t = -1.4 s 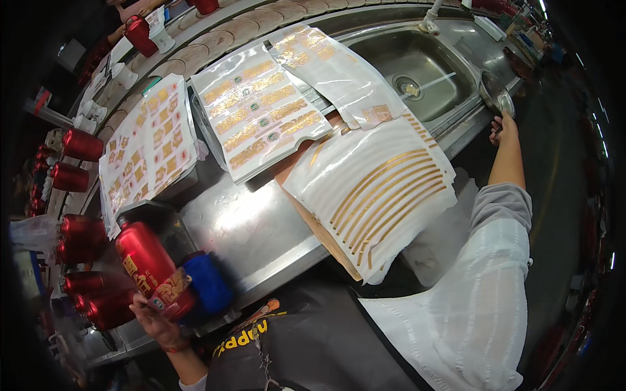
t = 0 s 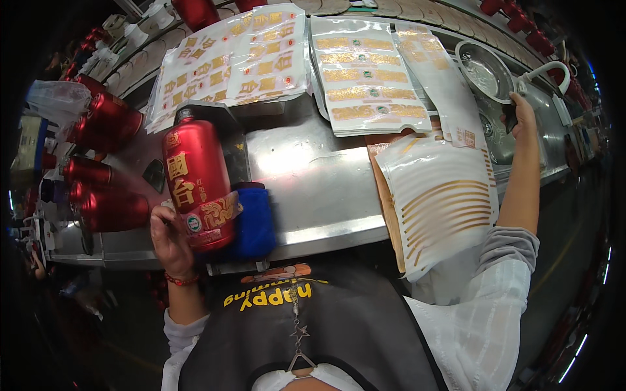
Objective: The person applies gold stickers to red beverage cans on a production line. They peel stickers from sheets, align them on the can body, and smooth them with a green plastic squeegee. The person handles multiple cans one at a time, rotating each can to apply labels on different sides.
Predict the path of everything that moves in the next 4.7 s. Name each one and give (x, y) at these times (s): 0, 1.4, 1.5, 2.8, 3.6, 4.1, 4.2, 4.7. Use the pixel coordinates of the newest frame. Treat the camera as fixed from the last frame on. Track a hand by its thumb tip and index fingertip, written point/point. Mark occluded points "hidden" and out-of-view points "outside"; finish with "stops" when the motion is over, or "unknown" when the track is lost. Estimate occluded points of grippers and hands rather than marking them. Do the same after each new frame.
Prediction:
small steel bowl: (485, 71) (299, 11) (297, 11) (542, 141) (538, 173) stops
gold dragon sticker strip with green emblem: (203, 219) (223, 212) (223, 212) (205, 211) (206, 216) (245, 175) (255, 165) (323, 106)
green plastic squeegee: (510, 115) hidden hidden hidden hidden hidden hidden (402, 160)
left hand: (151, 217)/(169, 219) (194, 216)/(194, 215) (195, 216)/(194, 215) (175, 214)/(177, 218) (186, 229)/(179, 233) (265, 246)/(257, 235) (274, 239)/(262, 223) (270, 73)/(266, 83)
right hand: (509, 90)/(508, 96) outside outside (548, 165)/(545, 166) (540, 159)/(537, 153) (298, 248)/(257, 215) (300, 250)/(269, 222) (385, 122)/(386, 133)

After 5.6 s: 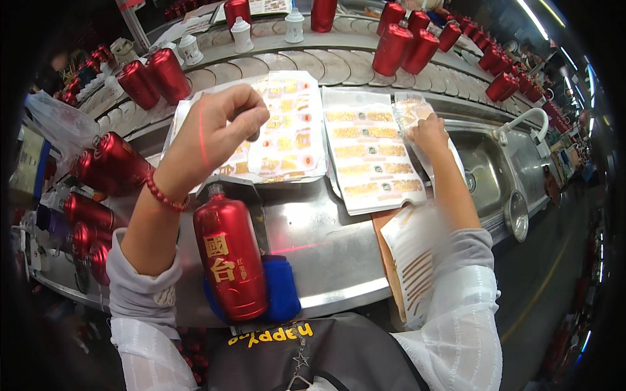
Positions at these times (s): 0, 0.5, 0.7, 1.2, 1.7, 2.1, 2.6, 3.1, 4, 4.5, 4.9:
gold dragon sticker strip with green emblem: (415, 132) (355, 148) (266, 255) (236, 285) (332, 203) (472, 173) (486, 235) (442, 235) (234, 303) (241, 292) (240, 285)
gold dragon sticker strip with green emblem: hidden hidden hidden (232, 312) (231, 281) (279, 208) hidden hidden hidden hidden hidden
green plastic squeegee: hidden hidden (335, 194) (295, 282) (463, 205) (523, 223) (516, 210) (507, 194) hidden hidden hidden
left hand: (264, 113)/(257, 121) (247, 181)/(255, 144) (253, 233)/(272, 167) (223, 300)/(234, 271) (242, 256)/(252, 240) (338, 141)/(330, 148) (379, 132)/(396, 98) (452, 229)/(455, 217) (209, 293)/(210, 301) (211, 293)/(212, 295) (212, 292)/(210, 291)
right hand: (414, 128)/(419, 126) (350, 121)/(372, 118) (262, 212)/(301, 195) (243, 280)/(272, 260) (459, 132)/(437, 132) (535, 181)/(522, 180) (511, 220)/(509, 227) (464, 229)/(474, 220) (270, 294)/(285, 289) (279, 277)/(292, 278) (276, 267)/(288, 272)

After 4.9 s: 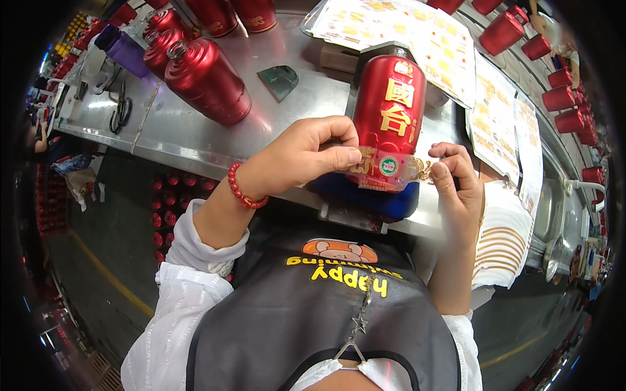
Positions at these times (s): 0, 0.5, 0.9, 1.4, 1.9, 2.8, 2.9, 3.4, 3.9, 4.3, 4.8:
gold dragon sticker strip with green emblem: (388, 166) (389, 158) (390, 160) (389, 160) (388, 160) (388, 159) (387, 159) (390, 160) (393, 159) (389, 158) (375, 154)
left hand: (361, 157)/(349, 157) (361, 142)/(350, 146) unknown
right hand: (432, 166)/(434, 177) (430, 163)/(431, 176) (429, 164)/(430, 176) (429, 164)/(429, 177) (427, 165)/(427, 175) (395, 202)/(403, 170) (394, 205)/(400, 172) (397, 199)/(416, 163) (402, 197)/(406, 165) unknown

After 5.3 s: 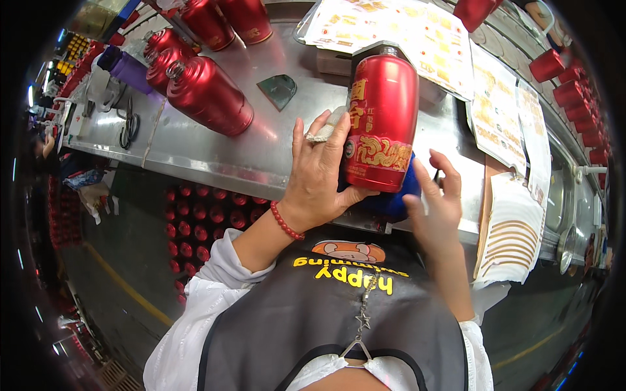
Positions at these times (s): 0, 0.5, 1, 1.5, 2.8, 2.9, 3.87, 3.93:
gold dragon sticker strip with green emblem: (373, 152) (375, 150) (382, 145) (370, 147) (384, 153) (385, 153) (379, 144) (383, 146)
green plastic squeegee: (439, 179) (438, 161) (438, 178) (391, 205) (434, 171) (433, 170) (395, 202) (422, 200)
left hand: (378, 193)/(344, 113) (376, 192)/(347, 117) (388, 191)/(410, 159) (375, 187)/(352, 107) (384, 198)/(411, 153) (385, 169)/(408, 124) (367, 184)/(344, 110) (367, 184)/(347, 109)
right hand: (411, 191)/(420, 157) (434, 147)/(437, 137) (441, 160)/(442, 142) (395, 197)/(390, 176) (436, 156)/(435, 151) (435, 156)/(434, 151) (395, 201)/(402, 178) (401, 205)/(411, 180)

